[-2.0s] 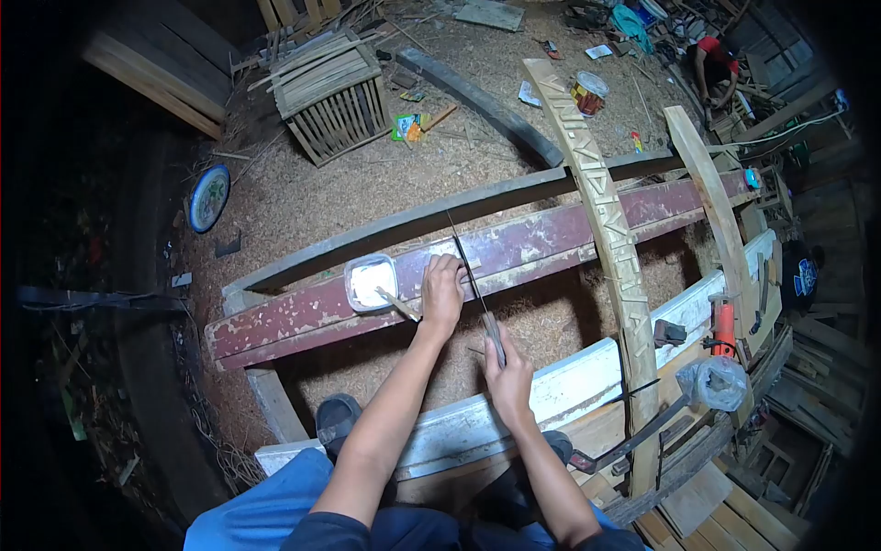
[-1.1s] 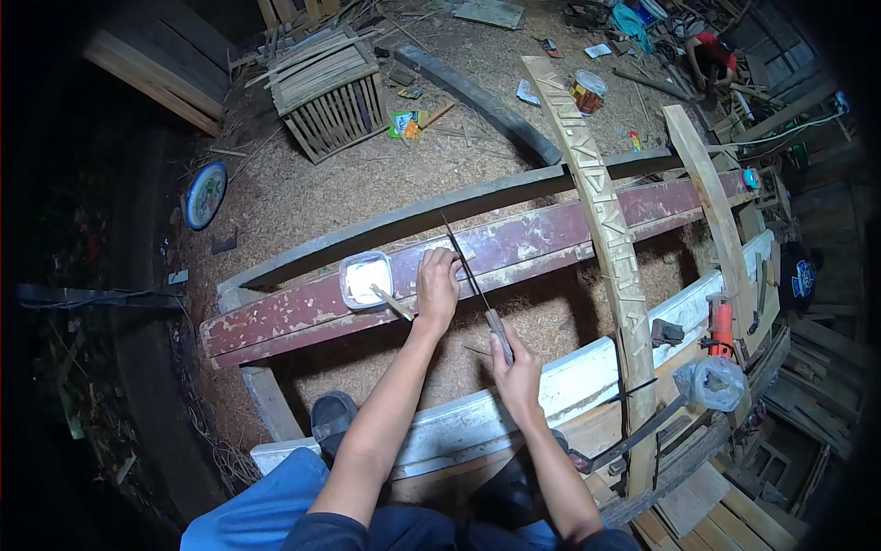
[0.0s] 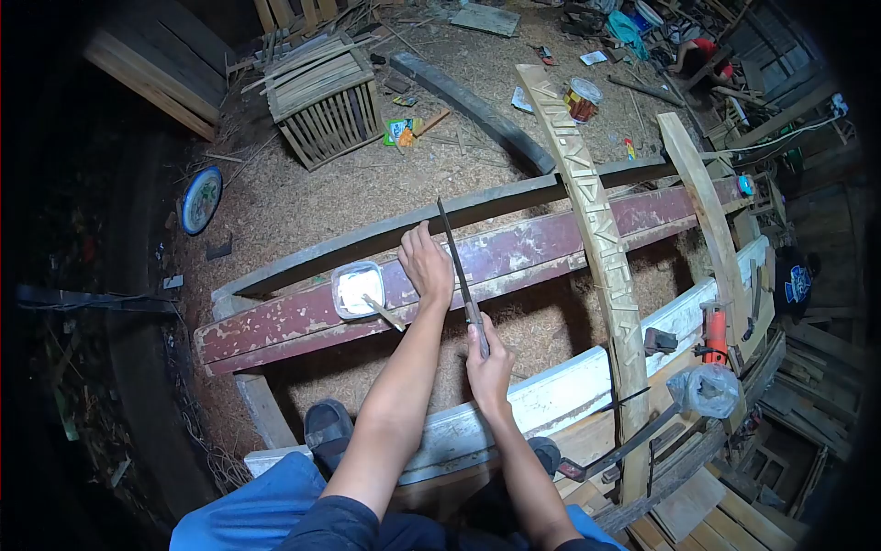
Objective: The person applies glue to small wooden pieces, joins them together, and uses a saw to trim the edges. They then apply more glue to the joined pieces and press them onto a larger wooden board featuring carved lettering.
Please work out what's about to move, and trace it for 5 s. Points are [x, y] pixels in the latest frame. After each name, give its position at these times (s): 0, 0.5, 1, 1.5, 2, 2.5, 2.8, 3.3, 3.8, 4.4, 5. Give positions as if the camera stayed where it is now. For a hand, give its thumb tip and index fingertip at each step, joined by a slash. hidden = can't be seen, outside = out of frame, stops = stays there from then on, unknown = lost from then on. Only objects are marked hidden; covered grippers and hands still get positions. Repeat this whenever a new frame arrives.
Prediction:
left hand: [434, 237]/[427, 217] [431, 243]/[420, 217] [433, 245]/[418, 217] [426, 229]/[404, 216] [429, 243]/[406, 216] [426, 239]/[412, 218] [456, 280]/[449, 264] [449, 275]/[450, 267] stops
right hand: [473, 326]/[482, 310] [469, 334]/[480, 317] [475, 338]/[484, 317] [479, 341]/[486, 322] [480, 337]/[487, 317] [484, 340]/[491, 323] [484, 338]/[490, 320] [478, 329]/[483, 311] [474, 325]/[485, 306] [477, 330]/[486, 314] [478, 316]/[486, 300]

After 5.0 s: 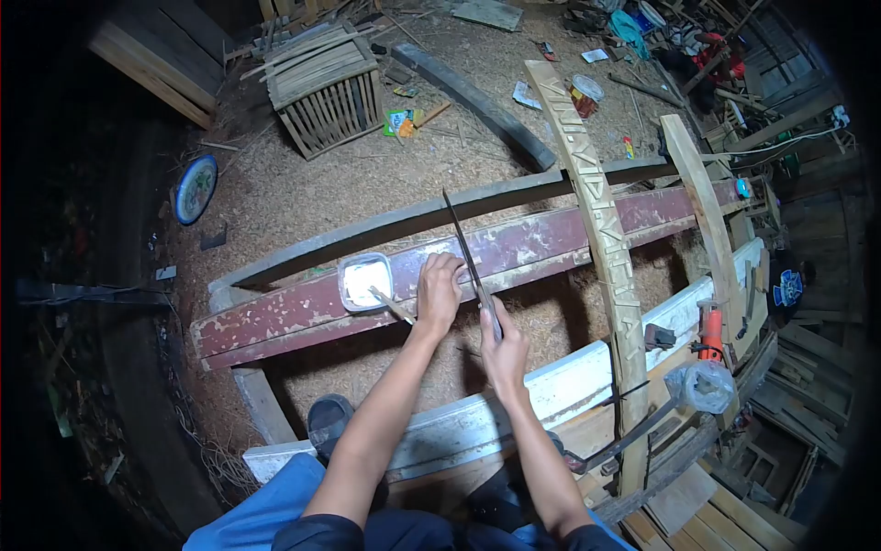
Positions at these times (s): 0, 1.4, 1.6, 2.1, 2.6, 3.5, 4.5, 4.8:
hand saw: [472, 267] [482, 292] [476, 276] [482, 286] [511, 282] [480, 286] [484, 297] [497, 270]
right hand: [489, 309]/[496, 294] [490, 332]/[498, 314] [488, 322]/[495, 306] [495, 333]/[503, 317] [516, 335]/[525, 321] [491, 334]/[499, 319] [500, 345]/[506, 326] [506, 316]/[512, 305]

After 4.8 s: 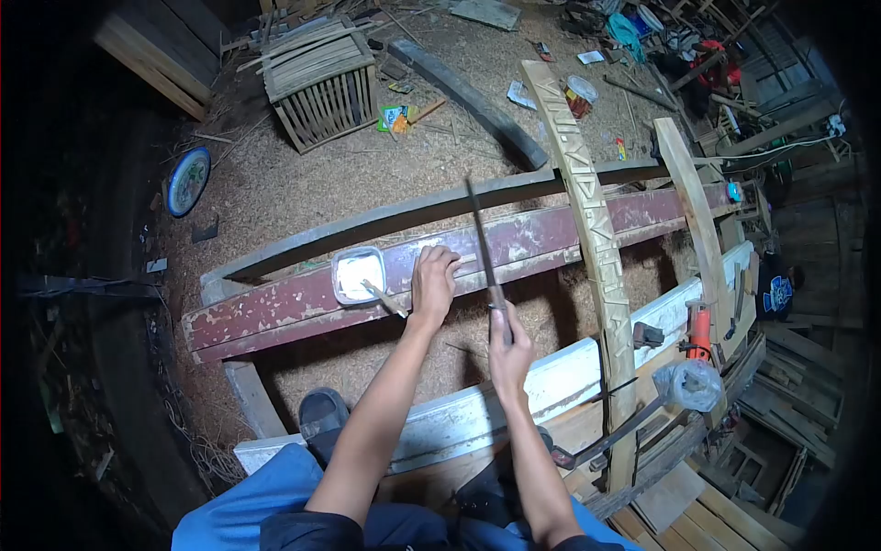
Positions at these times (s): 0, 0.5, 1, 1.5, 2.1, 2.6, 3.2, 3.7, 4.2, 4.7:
hand saw: [489, 266] [461, 251] [467, 261] [472, 287] [475, 268] [458, 268] [459, 272] [461, 273] [455, 263] [457, 259]
thin wooden strip: [463, 260] [456, 267] [460, 276] [463, 263] [458, 268] [458, 266] [452, 271] [453, 273] stops
right hand: [498, 311]/[503, 300] [469, 295]/[481, 281] [469, 301]/[476, 292] [484, 338]/[492, 323] [481, 314]/[488, 301] [466, 310]/[477, 300] [467, 314]/[475, 304] [469, 320]/[476, 307] [465, 307]/[477, 297] [465, 306]/[473, 295]

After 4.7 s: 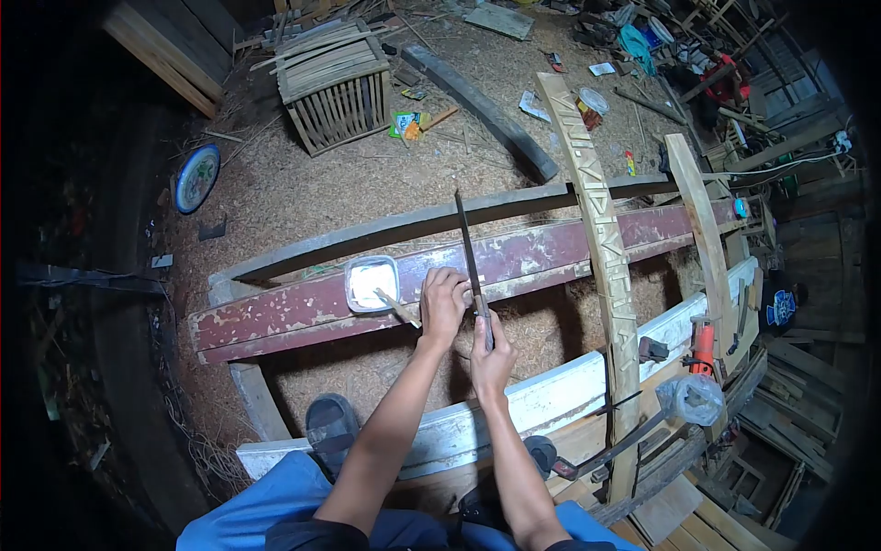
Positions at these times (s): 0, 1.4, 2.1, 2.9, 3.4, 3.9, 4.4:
hand saw: [472, 271] [498, 258] [495, 245] stops
thin wooden strip: [468, 291] [464, 281] [495, 300] [614, 353] [629, 422] [639, 415] [637, 426]
left hand: [463, 280]/[464, 277] [459, 283]/[458, 277] [487, 305]/[485, 297] [596, 361]/[590, 333] [651, 432]/[607, 423] [644, 426]/[604, 416] [649, 433]/[611, 426]
right hand: [478, 318]/[486, 307] [505, 301]/[517, 286] [502, 302]/[513, 279] [630, 353]/[599, 355] [662, 391]/[607, 430] [678, 400]/[624, 432] [666, 404]/[626, 440]

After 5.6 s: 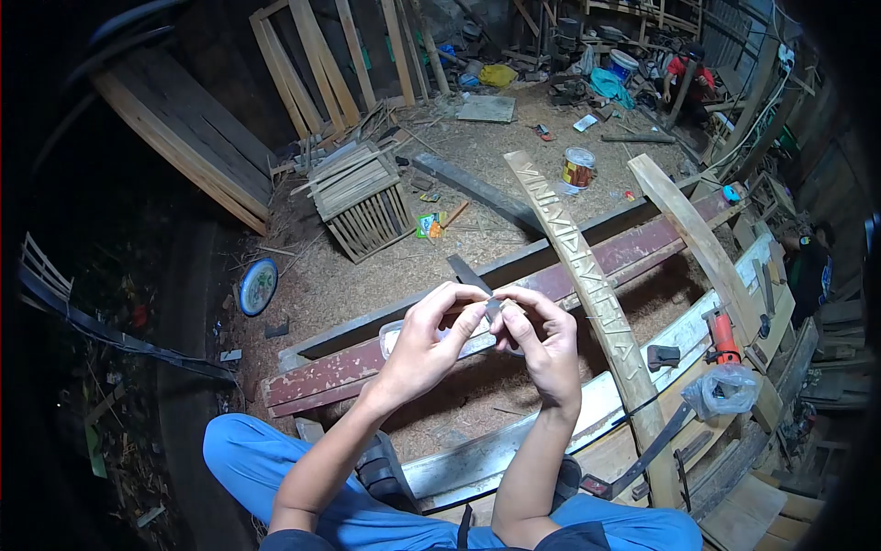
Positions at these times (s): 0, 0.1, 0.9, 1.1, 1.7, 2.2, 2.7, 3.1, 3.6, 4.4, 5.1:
thin wooden strip: [489, 302] [504, 298] [589, 315] [588, 312] [591, 315] [544, 295] [535, 312] [533, 306] [524, 298] stops
small cut wooden piece: [501, 304] [527, 312] [624, 310] [617, 308] [601, 308] [592, 331] [570, 331] [571, 331] [661, 382] [647, 374] [643, 365]
left hand: [481, 308]/[483, 298] [508, 306]/[511, 297] [604, 312]/[600, 302] [595, 308]/[594, 301] [591, 308]/[593, 301] [542, 279]/[536, 274] [541, 304]/[538, 293] [543, 298]/[541, 284] [632, 357]/[633, 349] [637, 375]/[638, 365] [634, 375]/[634, 367]
right hand: [507, 308]/[498, 294] [534, 304]/[528, 295] [627, 309]/[628, 298] [616, 307]/[619, 299] [600, 301]/[608, 298] [586, 329]/[594, 325] [568, 326]/[574, 326] [567, 329]/[571, 322] [657, 382]/[660, 376] [647, 378]/[652, 374] [646, 364]/[647, 363]

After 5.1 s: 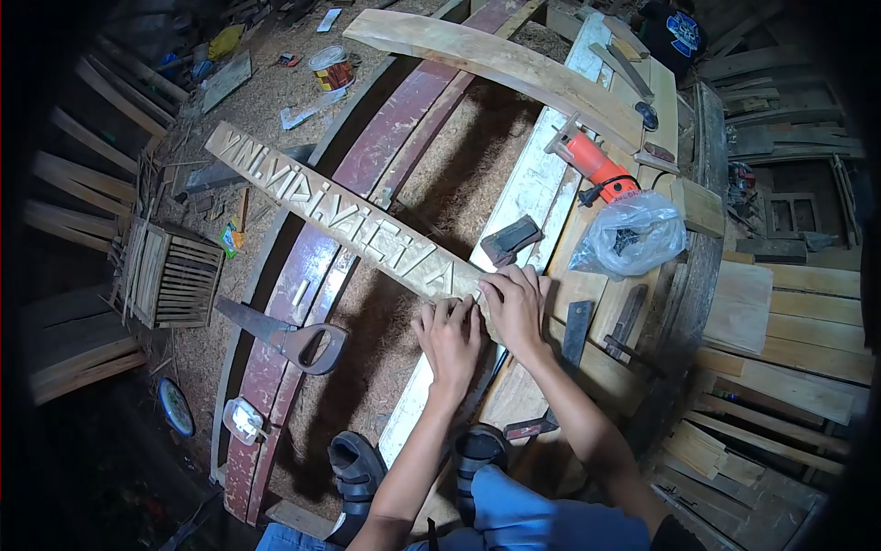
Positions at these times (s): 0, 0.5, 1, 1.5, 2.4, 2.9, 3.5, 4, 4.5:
right hand: [485, 281]/[486, 276] [490, 280]/[488, 272] [485, 284]/[483, 276] [485, 279]/[486, 274] [487, 284]/[485, 273] [486, 286]/[484, 281] [488, 287]/[486, 277] [498, 296]/[498, 285] [491, 294]/[492, 281]

